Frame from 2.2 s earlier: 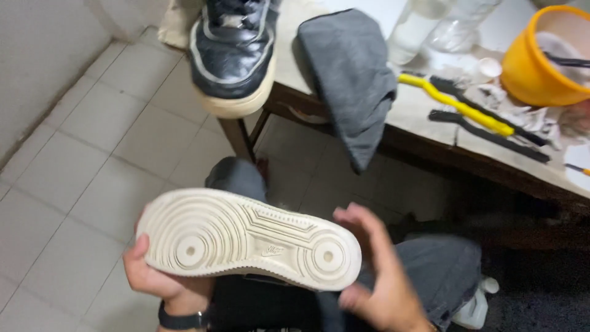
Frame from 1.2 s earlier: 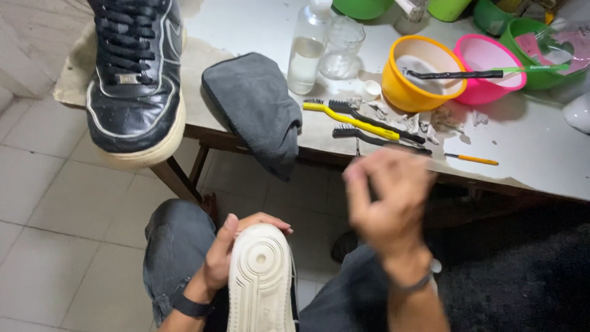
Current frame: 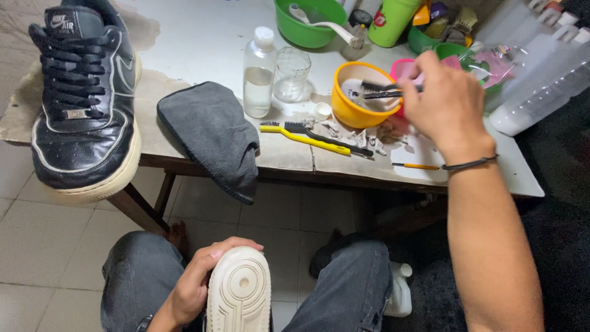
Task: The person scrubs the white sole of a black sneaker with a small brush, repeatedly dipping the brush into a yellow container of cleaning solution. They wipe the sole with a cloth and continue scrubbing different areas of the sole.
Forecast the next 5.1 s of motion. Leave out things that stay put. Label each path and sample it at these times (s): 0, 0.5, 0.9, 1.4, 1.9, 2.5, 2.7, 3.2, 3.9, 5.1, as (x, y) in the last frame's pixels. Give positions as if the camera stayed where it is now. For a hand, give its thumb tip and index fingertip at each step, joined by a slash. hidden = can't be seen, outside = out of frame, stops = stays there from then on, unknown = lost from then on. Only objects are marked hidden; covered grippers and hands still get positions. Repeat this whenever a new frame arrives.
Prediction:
black sneaker with white sole: (239, 300) (238, 326) (252, 331) outside outside outside (250, 331) outside (248, 331) outside
small black brush: (398, 89) (400, 179) (285, 279) (287, 294) (283, 293) (282, 283) (284, 290) (291, 264) (305, 276) (293, 289)
left hand: (220, 254)/(259, 253) (232, 252)/(254, 248) (250, 256)/(260, 259) (241, 261)/(253, 262) (236, 259)/(250, 260) (242, 268)/(255, 263) (239, 269)/(248, 254) (240, 265)/(257, 268) (226, 268)/(252, 268) (236, 264)/(254, 269)
right hand: (397, 88)/(410, 83) (382, 158)/(384, 173) (273, 263)/(289, 278) (273, 274)/(283, 290) (270, 272)/(282, 289) (269, 268)/(282, 285) (266, 269)/(281, 282) (277, 250)/(289, 266) (290, 259)/(303, 275) (280, 275)/(292, 286)

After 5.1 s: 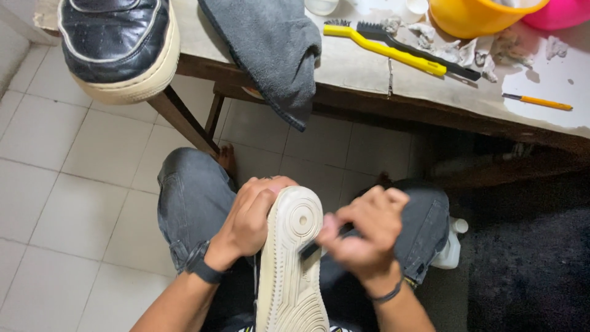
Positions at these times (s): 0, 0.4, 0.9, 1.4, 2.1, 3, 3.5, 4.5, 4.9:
small black brush: (343, 231) (343, 228) (339, 227) (357, 206) (354, 217) (354, 219) (355, 205) (361, 211) (364, 210)
left hand: (280, 195)/(300, 202) (280, 196)/(297, 203) (271, 190)/(302, 203) (273, 194)/(307, 204) (275, 194)/(297, 201) (271, 191)/(293, 199) (284, 196)/(305, 207) (277, 198)/(303, 206) (290, 204)/(306, 201)
right hand: (329, 213)/(341, 228) (336, 205)/(344, 218) (329, 204)/(340, 223) (343, 189)/(355, 212) (345, 195)/(354, 215) (340, 204)/(346, 219) (343, 188)/(351, 207) (346, 192)/(355, 213) (350, 194)/(359, 214)

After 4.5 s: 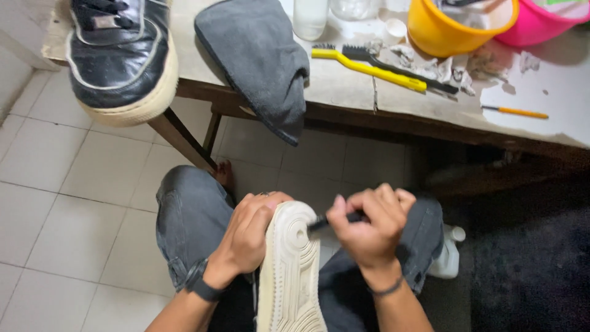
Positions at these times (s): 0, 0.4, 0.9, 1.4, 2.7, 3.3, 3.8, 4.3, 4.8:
small black brush: (353, 218) (356, 216) (356, 234) (349, 237) (335, 244) (355, 213) (352, 221) (334, 235) (329, 230)
left hand: (272, 207)/(297, 215) (284, 213)/(300, 210) (276, 209)/(296, 215) (267, 202)/(299, 214) (269, 207)/(290, 211) (268, 205)/(301, 217) (262, 203)/(294, 216) (279, 209)/(297, 216) (285, 213)/(295, 205)
right hand: (337, 200)/(348, 220) (342, 201)/(352, 221) (342, 220)/(351, 238) (335, 219)/(347, 239) (325, 224)/(336, 243) (336, 201)/(346, 222) (335, 198)/(348, 219) (323, 209)/(334, 232) (316, 214)/(332, 240)

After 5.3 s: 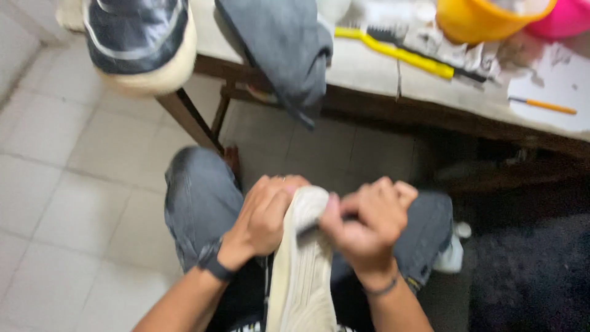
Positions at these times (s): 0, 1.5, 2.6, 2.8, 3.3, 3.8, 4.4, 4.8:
small black brush: (346, 218) (357, 178) (358, 180) (352, 191) (360, 182) (362, 188) (350, 196) (348, 200)
left hand: (291, 197)/(310, 194) (288, 185)/(320, 200) (293, 186)/(326, 199) (288, 186)/(320, 200) (292, 194)/(311, 198) (290, 196)/(310, 196) (295, 197)/(310, 206) (297, 197)/(315, 202)
right hand: (328, 204)/(343, 229) (335, 171)/(348, 191) (341, 168)/(356, 186) (345, 167)/(357, 189) (346, 159)/(360, 181) (337, 173)/(352, 195) stops

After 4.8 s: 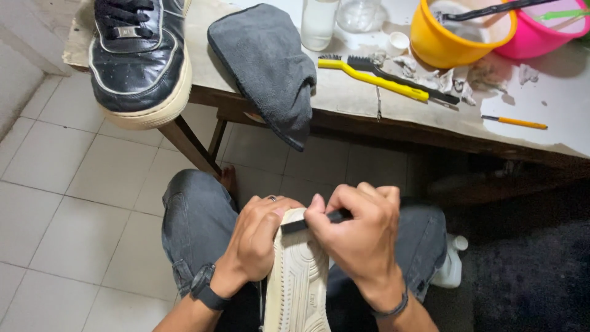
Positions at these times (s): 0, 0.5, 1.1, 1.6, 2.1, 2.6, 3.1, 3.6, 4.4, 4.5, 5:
black sneaker with white sole: (297, 281) (297, 281) (291, 276) (267, 272) (240, 280) (257, 294) (259, 275) (272, 288) (228, 273) (232, 268) (203, 276)
small black brush: (334, 217) (345, 197) (360, 204) (391, 180) (395, 100) stops
gray cloth: (265, 69) (265, 69) (265, 69) (265, 69) (265, 69) (224, 217) (281, 229) (274, 220) (315, 208) (284, 220) (294, 186)
left hand: (286, 216)/(305, 219) (286, 213)/(297, 224) (277, 215)/(301, 218) (249, 220)/(274, 214) (214, 220)/(243, 211) (230, 216)/(231, 209) (239, 208)/(262, 205) (247, 210)/(264, 211) (195, 207)/(235, 212) (204, 204)/(233, 213) (140, 232)/(180, 214)
right hand: (323, 192)/(339, 213) (323, 191)/(339, 211) (342, 182)/(357, 205) (370, 158)/(378, 176) (309, 85)/(312, 51) (221, 236)/(232, 225) (273, 204)/(284, 221) (257, 184)/(271, 196) (305, 188)/(319, 203) (271, 202)/(283, 209) (280, 156)/(306, 176)

